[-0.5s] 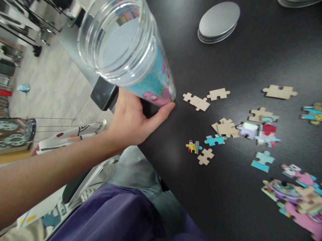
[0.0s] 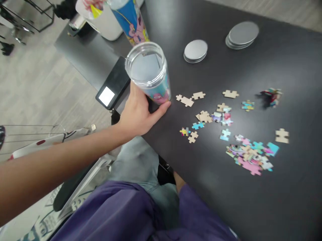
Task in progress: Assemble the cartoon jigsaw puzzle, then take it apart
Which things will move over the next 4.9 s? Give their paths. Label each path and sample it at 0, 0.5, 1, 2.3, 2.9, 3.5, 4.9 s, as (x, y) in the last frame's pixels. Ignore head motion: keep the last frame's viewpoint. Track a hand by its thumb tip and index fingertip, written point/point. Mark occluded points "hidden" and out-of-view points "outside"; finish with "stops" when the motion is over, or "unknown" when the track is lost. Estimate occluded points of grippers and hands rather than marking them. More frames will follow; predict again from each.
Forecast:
clear puzzle jar with cartoon label: (151, 75) (171, 83) (180, 84) (170, 74) (169, 74) (176, 73) (173, 72)
left hand: (168, 106)/(157, 87) (172, 99)/(164, 80) (169, 100)/(171, 75) (172, 94)/(166, 72) (172, 95)/(166, 72) (170, 97)/(168, 72) (177, 94)/(171, 67)

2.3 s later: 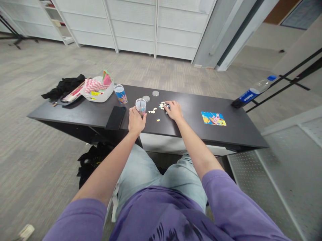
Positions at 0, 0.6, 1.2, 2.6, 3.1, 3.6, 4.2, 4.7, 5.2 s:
right hand: (163, 107)/(165, 104) (167, 102)/(170, 100) (151, 99)/(150, 97) (165, 109)/(168, 107) (164, 110)/(167, 108) (173, 113)/(176, 110) (172, 116)/(173, 112) stops

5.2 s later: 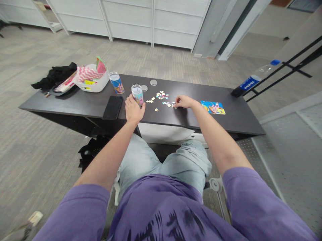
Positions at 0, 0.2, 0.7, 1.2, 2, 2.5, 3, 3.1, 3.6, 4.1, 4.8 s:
right hand: (171, 105)/(173, 103) (170, 105)/(172, 103) (166, 97)/(169, 97) (136, 88)/(138, 84) (159, 97)/(161, 92) (159, 99)/(161, 96) (160, 99)/(161, 97) (160, 99)/(162, 96) (162, 98)/(164, 95) (142, 83)/(144, 79) (141, 82)/(139, 80)

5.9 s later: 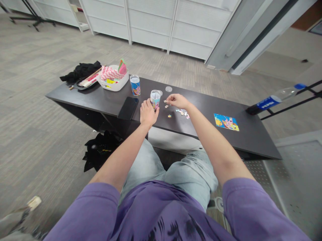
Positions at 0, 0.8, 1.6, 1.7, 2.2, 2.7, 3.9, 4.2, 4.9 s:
tan joined puzzle pieces: (166, 101) (158, 88) (155, 90) hidden hidden hidden hidden hidden hidden
right hand: (163, 102)/(166, 102) (159, 92)/(154, 90) (159, 93)/(154, 92) (159, 92)/(153, 90) (168, 100)/(170, 98) (167, 106)/(169, 103) (164, 109)/(165, 106) (163, 108)/(165, 106) (161, 90)/(160, 88)

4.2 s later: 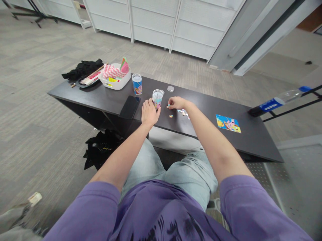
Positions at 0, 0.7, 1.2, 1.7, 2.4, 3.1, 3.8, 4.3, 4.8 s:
single tan puzzle piece: (171, 116) (171, 116) (171, 116) (166, 86) hidden hidden hidden hidden hidden
handful of colorful puzzle pieces: (184, 112) (184, 112) (184, 112) (184, 112) (184, 111) (179, 110) (180, 110) (196, 103) (173, 85)
right hand: (165, 107)/(166, 105) (163, 90)/(162, 87) (168, 117)/(169, 115) (162, 89)/(165, 87) (176, 116)/(185, 105) (174, 109)/(177, 108) (174, 109)/(177, 109) (190, 86)/(193, 99) (179, 62)/(175, 79)

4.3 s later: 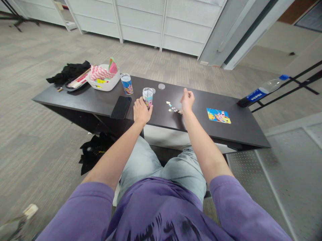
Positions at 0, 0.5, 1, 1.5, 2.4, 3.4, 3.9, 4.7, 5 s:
handful of colorful puzzle pieces: (185, 98) (161, 82) (149, 78) hidden hidden hidden hidden hidden hidden
left hand: (150, 106)/(143, 98) (150, 106)/(143, 99) (151, 106)/(144, 98) (152, 107)/(140, 95) (175, 112)/(172, 108) (176, 113)/(173, 110) (173, 113)/(170, 110) (171, 116)/(167, 113) (169, 115)/(166, 113)
right hand: (179, 82)/(183, 95) (165, 59)/(163, 77) (156, 55)/(150, 71) (176, 92)/(181, 98) (177, 110)/(179, 109) (179, 110)/(182, 109) stops

